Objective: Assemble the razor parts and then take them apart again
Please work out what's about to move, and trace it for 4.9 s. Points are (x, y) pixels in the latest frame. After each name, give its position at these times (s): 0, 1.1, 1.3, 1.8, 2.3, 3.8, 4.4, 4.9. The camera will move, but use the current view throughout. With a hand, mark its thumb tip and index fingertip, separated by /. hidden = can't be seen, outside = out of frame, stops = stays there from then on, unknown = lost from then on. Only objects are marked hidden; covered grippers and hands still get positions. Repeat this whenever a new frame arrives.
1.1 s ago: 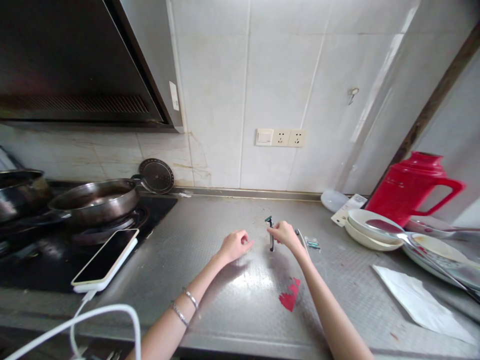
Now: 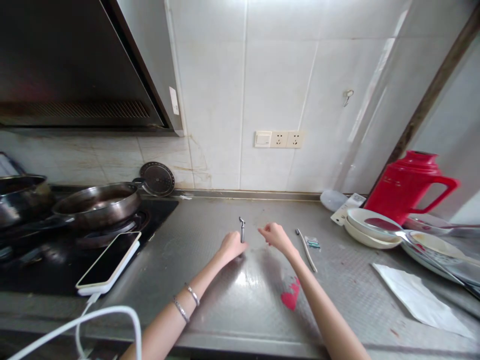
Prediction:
black and silver razor handle: (242, 232) (234, 233) (238, 219) stops
white toothbrush: (307, 250) (296, 244) (275, 239) (246, 238) stops
teal razor cartridge in clear case: (313, 243) (313, 243) (313, 243) (313, 243) (313, 243) (257, 231) stops
left hand: (244, 245)/(240, 247) (235, 233)/(228, 240) (231, 231)/(227, 239) (227, 231)/(225, 238) (227, 231)/(225, 239) (241, 233)/(240, 236) (246, 235)/(245, 235) (247, 235)/(245, 236)
right hand: (260, 230)/(264, 240) (296, 237)/(296, 240) (275, 233)/(275, 236) (248, 232)/(247, 231) (261, 229)/(261, 229) (262, 235)/(257, 223) stops

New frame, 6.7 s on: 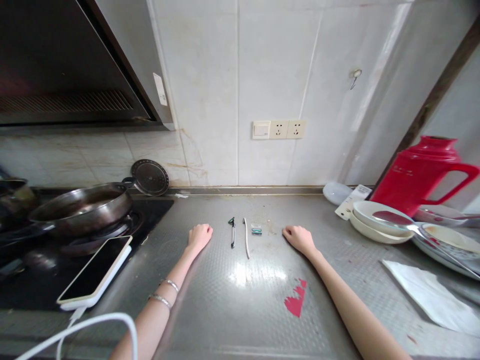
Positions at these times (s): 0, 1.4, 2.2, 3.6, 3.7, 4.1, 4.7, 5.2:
black and silver razor handle: (233, 235) (233, 235) (237, 230) (237, 229) (237, 229) (234, 226) (227, 225) (224, 222)
left hand: (210, 228)/(209, 233) (211, 227)/(210, 233) (238, 235)/(235, 238) (241, 229)/(235, 231) (241, 230)/(236, 231) (236, 221)/(237, 227) (230, 217)/(233, 221) (228, 212)/(233, 224)
right hand: (285, 230)/(288, 238) (260, 236)/(258, 220) (260, 236)/(258, 221) (278, 226)/(281, 233) stops

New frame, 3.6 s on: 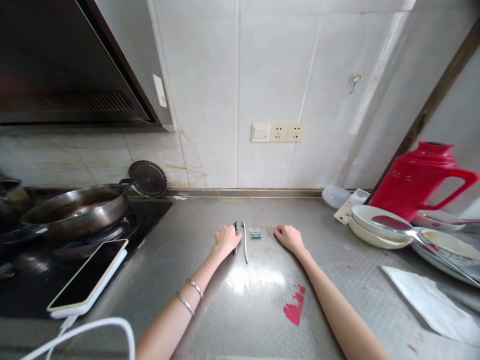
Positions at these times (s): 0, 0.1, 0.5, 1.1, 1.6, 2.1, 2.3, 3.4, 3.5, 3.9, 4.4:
black and silver razor handle: (236, 237) (236, 237) (233, 234) (226, 232) (225, 229) (225, 229) (225, 229) (234, 224) (235, 224) stops
white toothbrush: (245, 242) (245, 242) (245, 242) (245, 242) (245, 242) (245, 242) (245, 242) (244, 235) (244, 235) (270, 208) (263, 215)
left hand: (239, 233)/(234, 234) (239, 234)/(235, 235) (235, 225)/(236, 231) (229, 220)/(232, 225) (226, 216)/(231, 228) unknown
right hand: (277, 230)/(280, 237) (277, 230)/(280, 237) (277, 230)/(279, 237) (277, 230)/(279, 237) (277, 230)/(279, 237) (277, 230)/(279, 237) (277, 230)/(279, 237) (244, 245)/(248, 250) (246, 244)/(249, 250) (275, 220)/(270, 219) (283, 224)/(267, 213)

